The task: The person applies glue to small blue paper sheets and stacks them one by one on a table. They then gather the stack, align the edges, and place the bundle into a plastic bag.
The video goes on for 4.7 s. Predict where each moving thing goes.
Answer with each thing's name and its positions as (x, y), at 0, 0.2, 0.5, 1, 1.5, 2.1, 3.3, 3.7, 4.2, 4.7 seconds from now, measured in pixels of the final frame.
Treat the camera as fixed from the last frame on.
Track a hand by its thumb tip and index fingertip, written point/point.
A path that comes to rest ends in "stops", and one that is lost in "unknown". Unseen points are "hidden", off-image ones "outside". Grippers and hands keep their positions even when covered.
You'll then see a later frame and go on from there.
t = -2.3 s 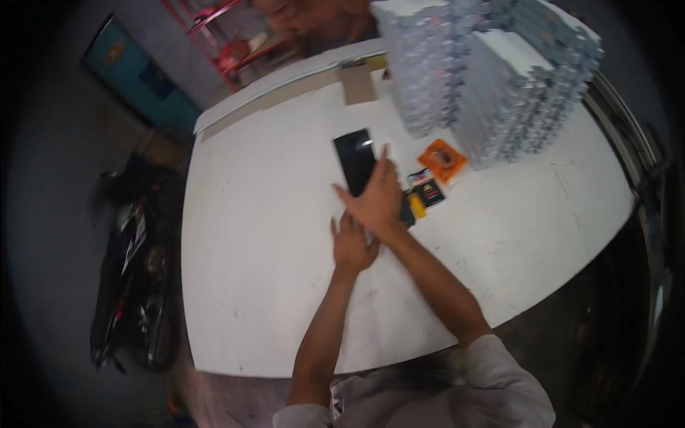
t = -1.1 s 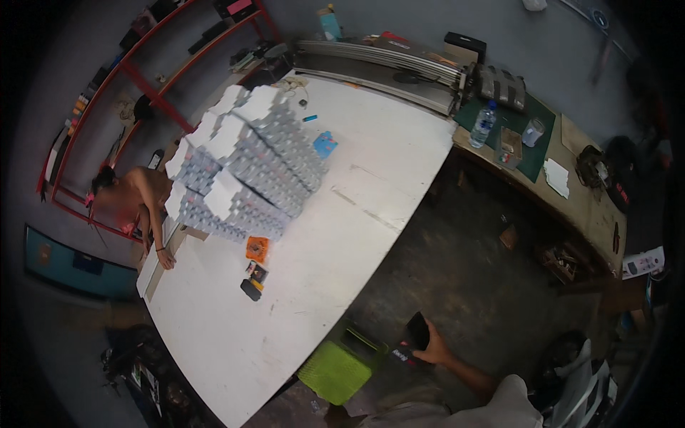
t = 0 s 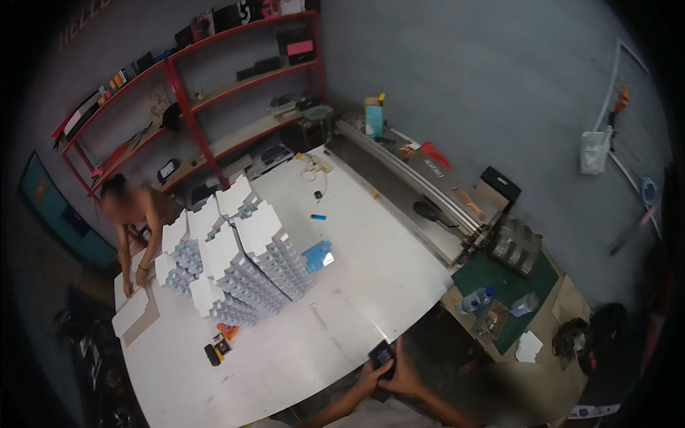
black smartphone: (383, 358) (376, 333) (343, 340) (364, 347) (364, 341) (355, 331) (347, 270) (348, 222) (353, 225) (355, 229)
white charging cable: (324, 184) (324, 184) (324, 184) (327, 183) (328, 183) (338, 166) (368, 209) (354, 198) (355, 201) (355, 205)
cream power strip: (320, 163) (320, 163) (320, 163) (320, 163) (320, 163) (320, 163) (340, 176) stops
left hand: (390, 359)/(392, 349) (384, 328)/(385, 328) (319, 332)/(335, 328) (336, 347)/(349, 347) (340, 337)/(353, 336) (335, 322)/(348, 322) (320, 254)/(337, 249) (321, 209)/(341, 200) (329, 211)/(347, 204) (339, 214)/(353, 211)
right hand: (373, 385)/(401, 340) (375, 358)/(392, 309) (349, 270)/(349, 253) (328, 209)/(324, 197) (335, 208)/(337, 206) (357, 188)/(354, 189) (413, 251)/(411, 257) (385, 247)/(378, 253) (382, 249)/(374, 253) (380, 254)/(377, 263)

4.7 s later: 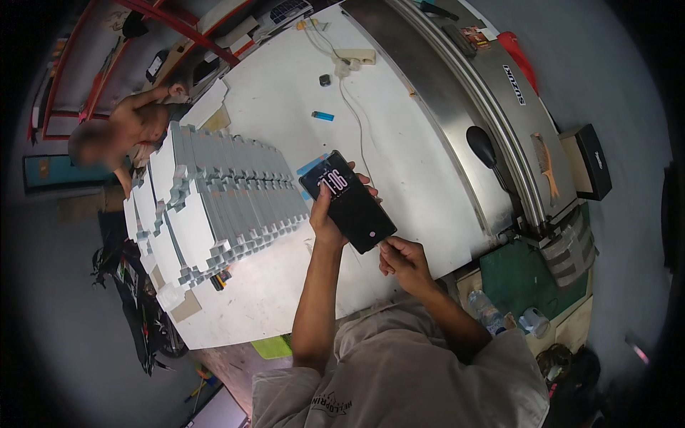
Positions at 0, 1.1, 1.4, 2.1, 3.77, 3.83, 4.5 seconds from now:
black smartphone: (348, 201) (382, 207) (392, 208) (440, 70) (432, 63) stops
black flat box with white lettering: hidden hidden (355, 216) (427, 78) (421, 77) stops
white charging cable: (361, 139) (369, 126) (370, 132) (398, 154) stops
left hand: (317, 184)/(352, 162) (356, 189)/(383, 173) (391, 208)/(396, 180) (327, 242)/(323, 234) (352, 313)/(347, 313) (351, 316)/(347, 316) (350, 359)/(350, 360)
right hand: (382, 246)/(376, 254) (378, 249)/(409, 198) (381, 248)/(403, 204) (429, 93)/(457, 72) (359, 259)/(367, 239) (358, 262)/(366, 242) (421, 123)/(443, 110)

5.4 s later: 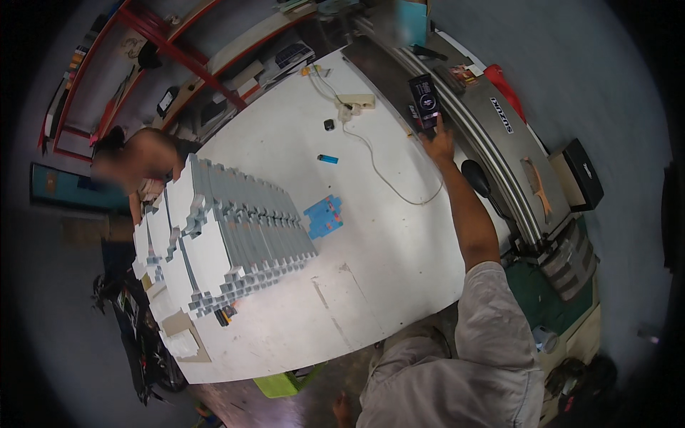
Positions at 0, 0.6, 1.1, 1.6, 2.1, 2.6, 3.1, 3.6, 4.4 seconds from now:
brown cardboard sheet: (185, 337) (185, 337) (185, 337) (185, 337) (185, 337) (185, 337) (185, 337) (185, 337) (203, 362)
fanned batch of white-backed paper sheets: (180, 343) (180, 343) (180, 343) (180, 343) (180, 343) (180, 343) (180, 343) (180, 343) (203, 360)
left hand: (345, 392)/(345, 393) (355, 375)/(353, 375) (366, 397)/(365, 396) (356, 404)/(364, 404) (283, 419)/(288, 421) (214, 363)/(206, 364) (210, 354)/(199, 356) (212, 354)/(199, 356) (231, 373)/(237, 373)
right hand: (419, 134)/(440, 110) (384, 250)/(397, 235) (365, 328)/(368, 318) (317, 327)/(321, 323) (236, 344)/(240, 341) (220, 321)/(229, 318) (213, 301)/(222, 305) (215, 299)/(214, 298) (219, 337)/(218, 327)

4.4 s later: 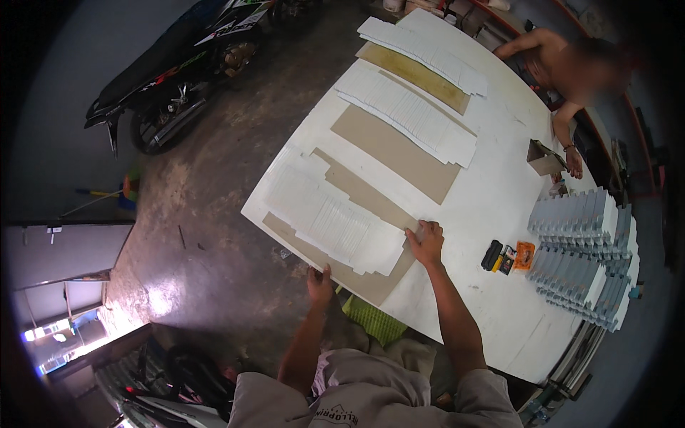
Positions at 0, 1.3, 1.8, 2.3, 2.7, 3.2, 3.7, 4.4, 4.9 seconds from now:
brown cardboard sheet: (345, 227) (465, 324) (480, 351) (476, 349) (461, 353) (449, 397) (616, 313) hidden hidden
fanned batch of white-backed paper sheets: (332, 217) (475, 317) (483, 352) (498, 336) stops
left hand: (328, 265)/(320, 263) (440, 275)/(431, 276) (481, 322)/(487, 309) (445, 282)/(449, 269) (417, 272)/(418, 258) (422, 290)/(424, 279) (381, 273)/(379, 259) (383, 279)/(379, 257) (399, 284)/(404, 267)
right hand: (408, 231)/(420, 222) (425, 357)/(424, 350) (440, 369)/(441, 365) (451, 360)/(449, 356) (435, 368)/(433, 363) (413, 421)/(414, 417) (572, 338)/(573, 330) (507, 313)/(513, 313) (471, 323)/(477, 320)

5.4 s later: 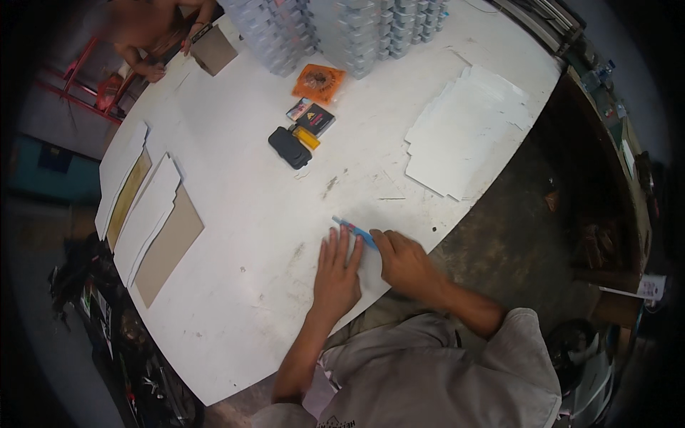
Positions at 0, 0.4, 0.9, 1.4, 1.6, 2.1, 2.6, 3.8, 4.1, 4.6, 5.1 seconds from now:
small blue paper sheet: (359, 233) (361, 243) (361, 242) (361, 244) (358, 243) (340, 239) (335, 239) (341, 226) (339, 231) stops
small blue paper sheet: hidden hidden (385, 206) (376, 236) (373, 236) hidden hidden hidden hidden hidden hidden
small blue paper sheet: hidden hidden hidden (434, 176) (433, 174) (373, 226) (380, 232) hidden hidden hidden hidden
small blue paper sheet: hidden hidden hidden hidden hidden (438, 167) (419, 181) (397, 218) (401, 209) (394, 225) (391, 231)
small blue paper sheet: hidden hidden hidden hidden hidden hidden hidden hidden hidden (434, 173) (408, 193)
left hand: (351, 267)/(357, 237) (375, 265)/(370, 236) (374, 253)/(373, 224) (402, 268)/(394, 223) (396, 258)/(388, 219) (385, 248)/(391, 215) (405, 251)/(396, 219) (387, 240)/(393, 198) (402, 243)/(395, 208) (405, 243)/(401, 205) (400, 241)/(396, 213)
right hand: (382, 250)/(377, 232) (409, 201)/(413, 176) (396, 233)/(397, 208) (415, 218)/(406, 192) (435, 192)/(429, 167) (390, 247)/(385, 228) (419, 209)/(417, 179) (413, 217)/(407, 203) (426, 217)/(421, 199) (419, 226)/(413, 211) (418, 208)/(417, 181)

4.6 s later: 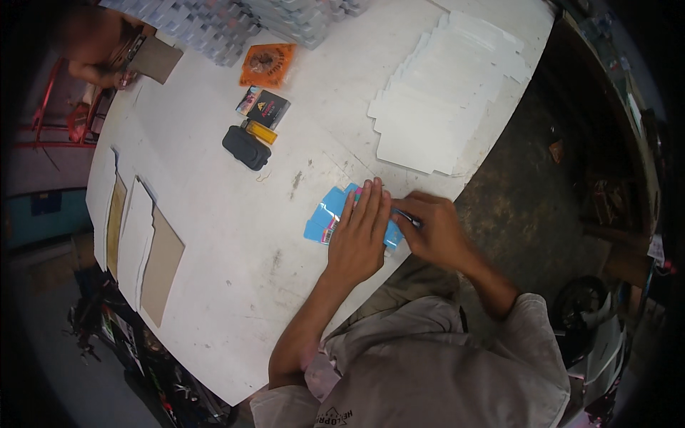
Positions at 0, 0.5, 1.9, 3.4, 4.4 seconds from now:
small blue paper sheet: (415, 150) (387, 177) (380, 217) hidden hidden
small blue paper sheet: hidden hidden hidden (371, 202) (383, 211)
small blue paper sheet: hidden hidden hidden (424, 128) (414, 140)
left hand: (393, 232)/(382, 191) (386, 230)/(378, 199) (397, 239)/(384, 195) (375, 231)/(370, 193) (396, 236)/(385, 194)
right hand: (404, 214)/(395, 199) (402, 192)/(397, 162) (417, 172)/(408, 147) (393, 216)/(389, 198) (415, 158)/(410, 131)

